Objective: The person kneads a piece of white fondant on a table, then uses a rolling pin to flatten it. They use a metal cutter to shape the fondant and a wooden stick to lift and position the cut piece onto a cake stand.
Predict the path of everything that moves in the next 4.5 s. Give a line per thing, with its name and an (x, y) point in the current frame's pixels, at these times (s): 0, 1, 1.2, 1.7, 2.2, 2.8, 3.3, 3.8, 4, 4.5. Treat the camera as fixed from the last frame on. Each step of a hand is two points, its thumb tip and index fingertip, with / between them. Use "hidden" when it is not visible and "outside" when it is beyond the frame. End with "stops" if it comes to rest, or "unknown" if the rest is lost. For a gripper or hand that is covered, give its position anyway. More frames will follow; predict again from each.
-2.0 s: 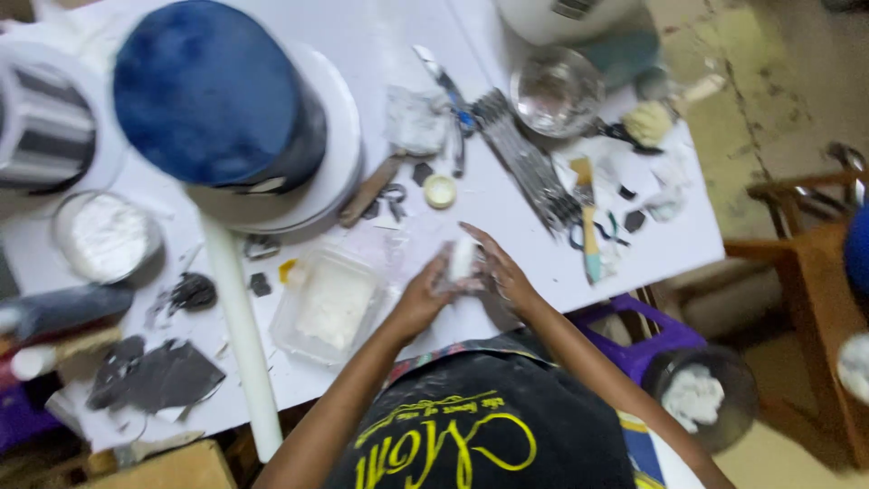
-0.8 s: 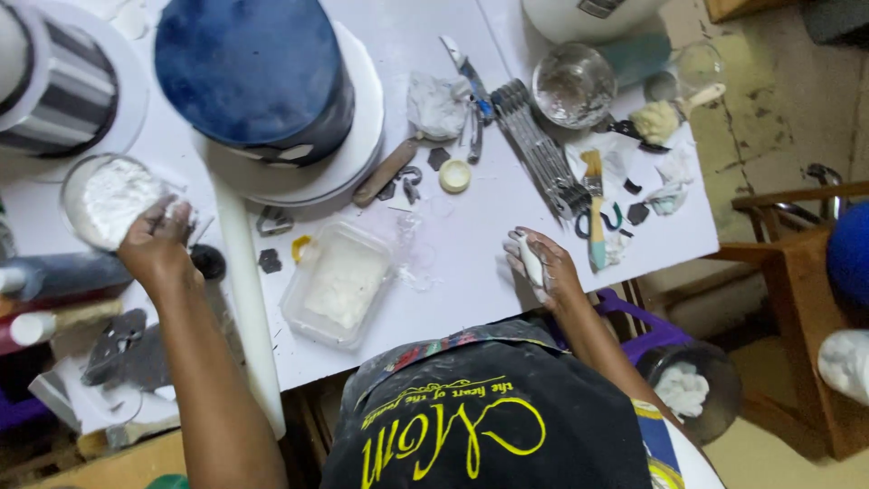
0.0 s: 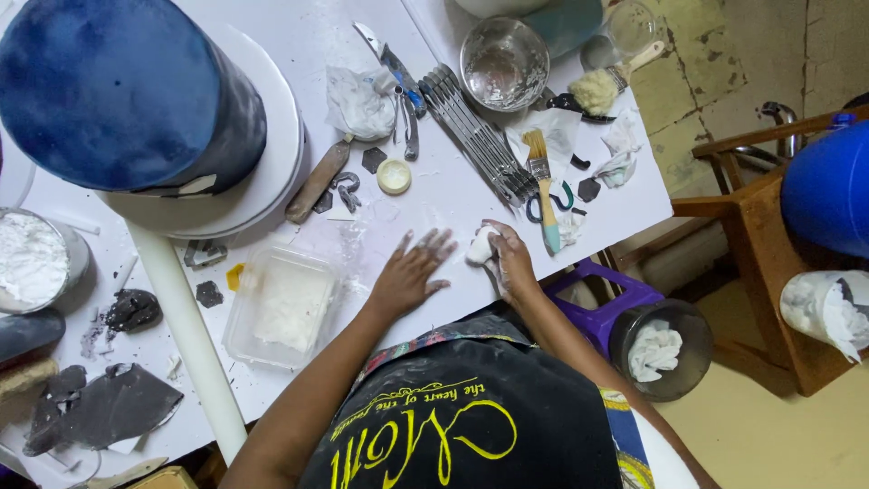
white fondant piece: (481, 246) (427, 237) (435, 241) (416, 233) (422, 251) (428, 247) (433, 244) (418, 240) (419, 231) (417, 243)
left hand: (455, 284)/(456, 242) (433, 248)/(423, 229) (435, 259)/(422, 223) (419, 234)/(410, 222) (417, 243)/(417, 254) (420, 283)/(429, 253) (432, 250)/(422, 239) (406, 228)/(408, 232) (413, 214)/(415, 218) (413, 228)/(412, 238)
right hand: (490, 234)/(485, 221) (439, 241)/(440, 231) (434, 254)/(438, 230) (426, 216)/(429, 224) (429, 248)/(436, 254) (449, 267)/(431, 255) (436, 242)/(439, 236) (429, 225)/(434, 234) (430, 216)/(428, 218) (427, 237)/(433, 239)

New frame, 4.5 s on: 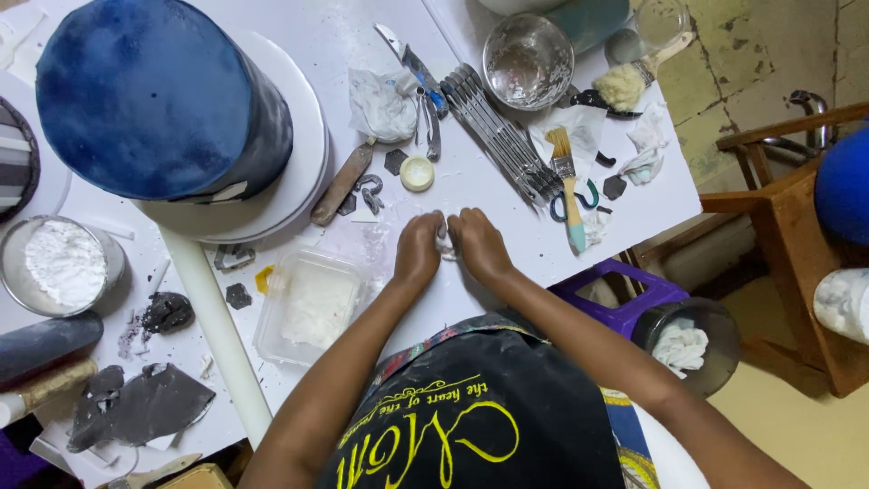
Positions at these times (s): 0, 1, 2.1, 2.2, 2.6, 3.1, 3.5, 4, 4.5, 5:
white fondant piece: (444, 242) (456, 231) (401, 247) (397, 248) (436, 250) (449, 258) (446, 236) (445, 260) (447, 243) (445, 239)
left hand: (440, 226)/(439, 237) (452, 236)/(452, 235) (395, 251)/(386, 230) (397, 253)/(386, 234) (448, 270)/(431, 241) (441, 269)/(442, 247) (448, 230)/(437, 219) (443, 260)/(439, 245) (442, 247)/(445, 232) (436, 225)/(442, 225)
right hand: (453, 235)/(460, 238) (464, 232)/(460, 231) (433, 257)/(435, 205) (450, 286)/(434, 238) (450, 261)/(448, 225) (456, 238)/(459, 250) (456, 215)/(459, 223) (454, 260)/(457, 262) (454, 237)/(448, 223) (451, 228)/(455, 235)

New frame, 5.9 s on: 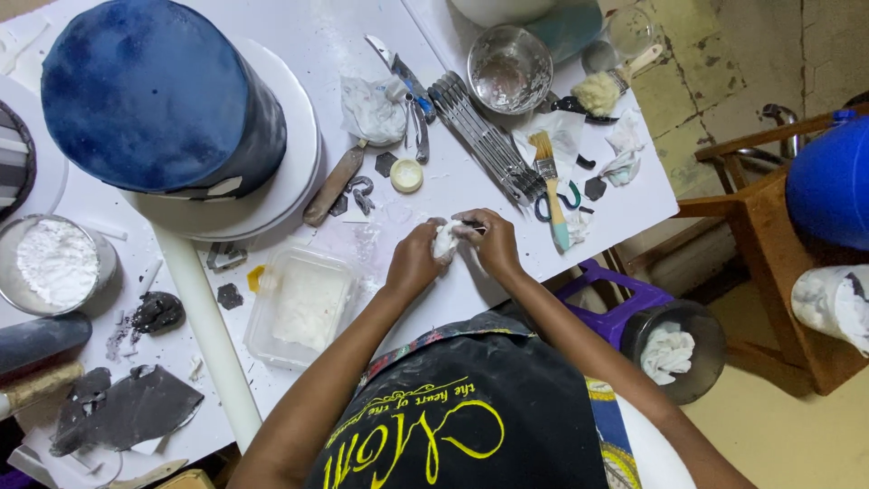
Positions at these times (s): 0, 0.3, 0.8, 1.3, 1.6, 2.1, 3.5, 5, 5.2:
white fondant piece: (447, 239) (452, 243) (440, 229) (445, 257) (441, 235) (452, 257) (438, 257) hidden (455, 246)
left hand: (454, 254)/(443, 223) (439, 247)/(442, 235) (435, 227)/(432, 219) (439, 257)/(439, 266) (433, 225)/(434, 217) (436, 280)/(440, 256) (434, 261)/(434, 259) (438, 281)/(444, 265) (444, 256)/(448, 236)
right hand: (452, 232)/(460, 221) (451, 256)/(457, 243) (449, 201)/(452, 210) (457, 260)/(453, 259) (442, 211)/(450, 217) (471, 256)/(464, 231) (446, 268)/(446, 253) (464, 272)/(448, 258) (458, 255)/(458, 236)

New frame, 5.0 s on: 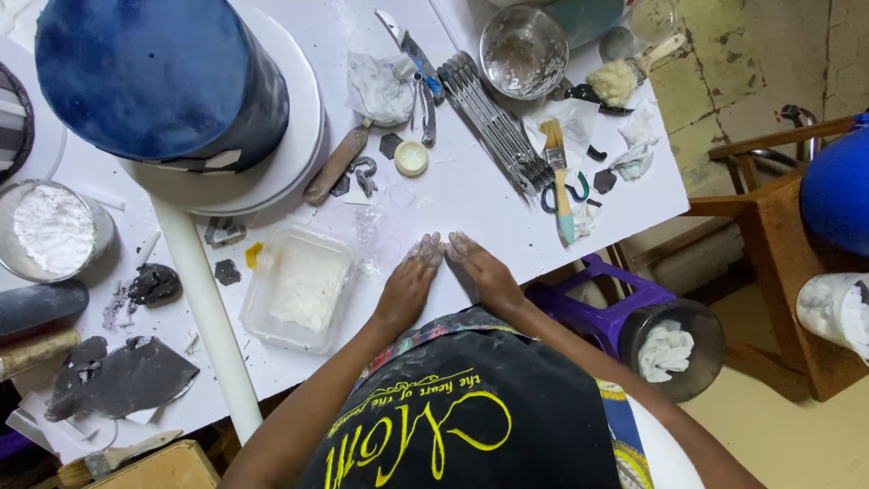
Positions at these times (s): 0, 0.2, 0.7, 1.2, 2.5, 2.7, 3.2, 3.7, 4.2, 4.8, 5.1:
white fondant piece: hidden (456, 236) (457, 239) (453, 218) (463, 233) (448, 229) (446, 239) (448, 236) (445, 218) (433, 265) (460, 261)
left hand: (437, 270)/(443, 254) (444, 245)/(448, 225) (444, 255)/(446, 247) (443, 208)/(444, 211) (454, 254)/(454, 229) (456, 243)/(439, 223) (443, 245)/(443, 235) (439, 245)/(440, 244) (449, 202)/(440, 182) (367, 271)/(365, 272) (86, 230)/(81, 225)
right hand: (464, 262)/(447, 247) (458, 245)/(459, 225) (459, 242)/(454, 229) (462, 199)/(455, 198) (466, 242)/(465, 222) (462, 230)/(457, 218) (454, 245)/(458, 240) (453, 237)/(449, 229) (460, 187)/(453, 181) (438, 279)/(437, 245) (463, 276)/(461, 245)

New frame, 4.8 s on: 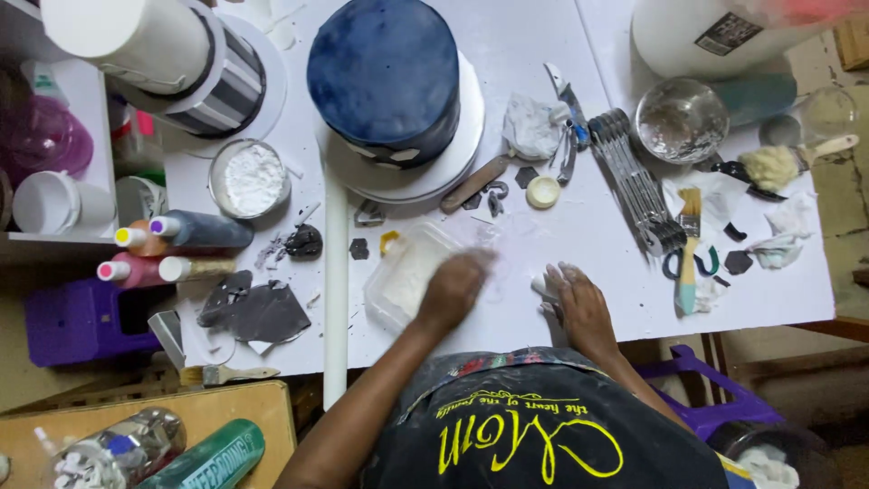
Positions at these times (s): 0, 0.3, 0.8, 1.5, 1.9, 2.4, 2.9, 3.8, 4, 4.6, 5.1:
white fondant piece: (543, 288) (567, 295) (578, 296) (614, 276) (618, 276) (614, 271) (561, 238) (557, 294) (560, 299) (591, 274) (633, 277)
clear plastic lidded container: (411, 276) (411, 276) (411, 276) (411, 276) (411, 276) (411, 276) (424, 278) (570, 90) (544, 52) (535, 69) (535, 69)
left hand: (495, 270)/(491, 272) (278, 178)/(277, 174) (260, 185)/(263, 172) (555, 269)/(569, 237) (583, 251)/(559, 213) (557, 279)/(550, 244) (401, 308)/(366, 313) (540, 125)/(516, 129) (532, 90)/(508, 97) (562, 334)/(562, 280) (599, 303)/(614, 272)
right hand: (544, 303)/(553, 271) (566, 310)/(573, 279) (579, 304)/(587, 275) (610, 291)/(617, 260) (613, 289)/(617, 260) (612, 285)/(618, 257) (552, 209)/(589, 177) (561, 309)/(561, 282) (563, 315)/(565, 286) (589, 289)/(604, 270) (636, 286)/(640, 263)

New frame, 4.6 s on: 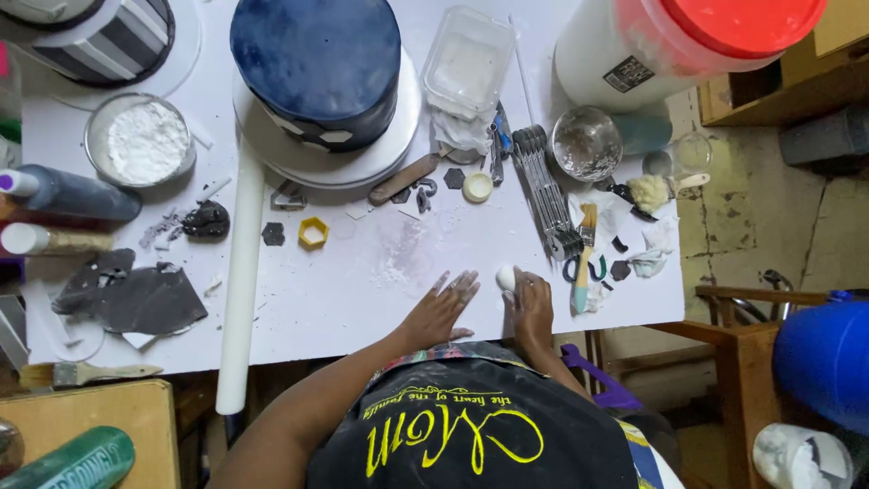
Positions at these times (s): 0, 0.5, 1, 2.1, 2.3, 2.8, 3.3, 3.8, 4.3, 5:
white fondant piece: (506, 278) (542, 283) (488, 251) (478, 293) (478, 293) (483, 290) (465, 272) stops
white rolling pin: (242, 278) (242, 278) (235, 286) (352, 382) (372, 384) (382, 384) (392, 343) (398, 344) (406, 355) (400, 353)
left hand: (479, 334)/(481, 283) (513, 306)/(527, 277) (279, 297)/(239, 279) (348, 398)/(351, 360) (371, 401)/(364, 369) (377, 409)/(369, 382) (380, 370)/(378, 341) (334, 403)/(329, 393) (347, 420)/(349, 411) (367, 406)/(368, 377)
right hand: (505, 293)/(518, 276) (544, 291)/(548, 271) (484, 240)/(495, 209) (393, 331)/(382, 325) (578, 234)/(576, 201) (492, 294)/(494, 261) (476, 247)/(478, 231) (476, 242)/(484, 203) (503, 274)/(497, 242) (499, 268)/(491, 239)

